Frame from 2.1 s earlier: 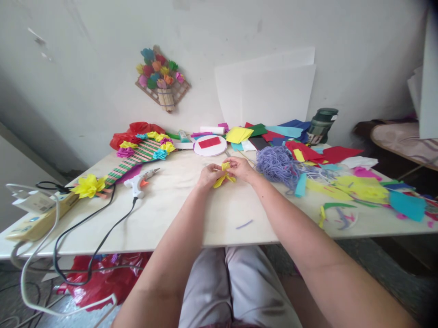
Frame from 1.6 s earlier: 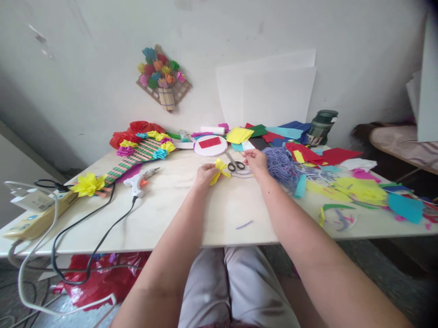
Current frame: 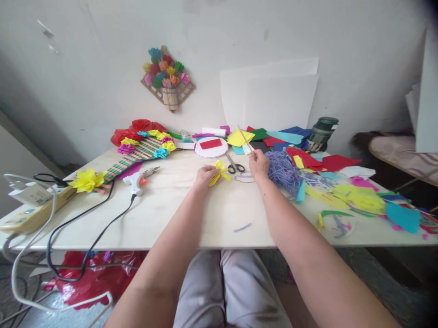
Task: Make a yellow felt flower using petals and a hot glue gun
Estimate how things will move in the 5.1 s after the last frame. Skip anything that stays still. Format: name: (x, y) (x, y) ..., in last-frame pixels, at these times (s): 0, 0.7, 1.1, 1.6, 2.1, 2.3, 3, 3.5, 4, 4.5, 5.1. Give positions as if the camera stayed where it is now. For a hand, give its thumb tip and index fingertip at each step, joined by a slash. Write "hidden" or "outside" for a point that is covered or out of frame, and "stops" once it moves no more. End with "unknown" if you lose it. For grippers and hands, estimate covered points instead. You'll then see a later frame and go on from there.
yellow petal flower: (220, 170) (220, 171) (220, 171) (222, 174) (222, 176) (222, 177) (223, 177) (222, 175) (223, 179) stops
thin wooden stick: (246, 140) (244, 139) (222, 155) (219, 163) (220, 163) (220, 164) (220, 161) (222, 159) (221, 164) (219, 167) (219, 168)
left hand: (221, 170)/(219, 171) (220, 170)/(219, 171) (221, 169)/(220, 171) (223, 171)/(222, 173) (225, 173)/(225, 172) (223, 173)/(224, 172) (219, 171)/(230, 169) (213, 167)/(225, 169) (223, 171)/(229, 170) (221, 172)/(226, 172) (218, 169)/(222, 171)
right hand: (252, 155)/(249, 154) (240, 152)/(236, 148) (228, 162)/(226, 167) (226, 167)/(223, 163) (227, 167)/(223, 167) (227, 168)/(222, 167) (226, 166)/(222, 164) (227, 164)/(223, 162) (226, 168)/(221, 167) stops

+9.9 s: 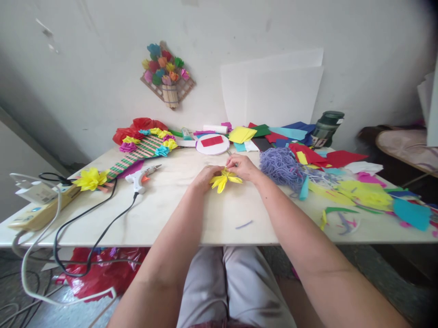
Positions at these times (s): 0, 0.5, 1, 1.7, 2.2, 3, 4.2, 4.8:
yellow petal flower: (224, 179) (223, 176) (223, 176) (224, 177) (224, 177) (224, 176) (225, 171) (225, 170)

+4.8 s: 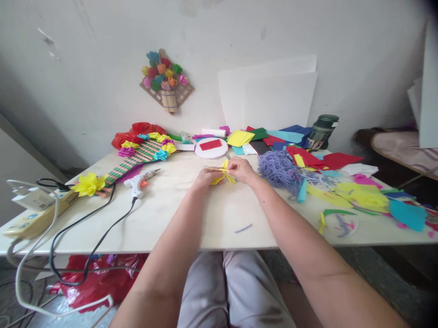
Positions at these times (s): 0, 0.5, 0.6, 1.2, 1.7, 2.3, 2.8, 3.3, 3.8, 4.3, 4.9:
left hand: (225, 175)/(226, 170) (224, 168)/(222, 170) (223, 168)/(222, 171) (222, 167)/(222, 169) (222, 166)/(222, 171) (221, 168)/(221, 171) (222, 170)/(221, 170) (220, 167)/(221, 168) (223, 172)/(220, 171) (220, 170)/(217, 169) (216, 164)/(220, 167)

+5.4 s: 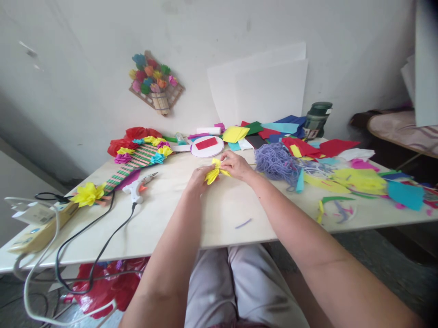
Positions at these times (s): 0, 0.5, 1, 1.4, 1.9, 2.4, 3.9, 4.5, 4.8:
right hand: (221, 167)/(219, 169) (221, 166)/(221, 169) (221, 166)/(221, 169) (221, 165)/(220, 168) (226, 160)/(225, 158) (222, 166)/(228, 173) (221, 166)/(221, 168) stops

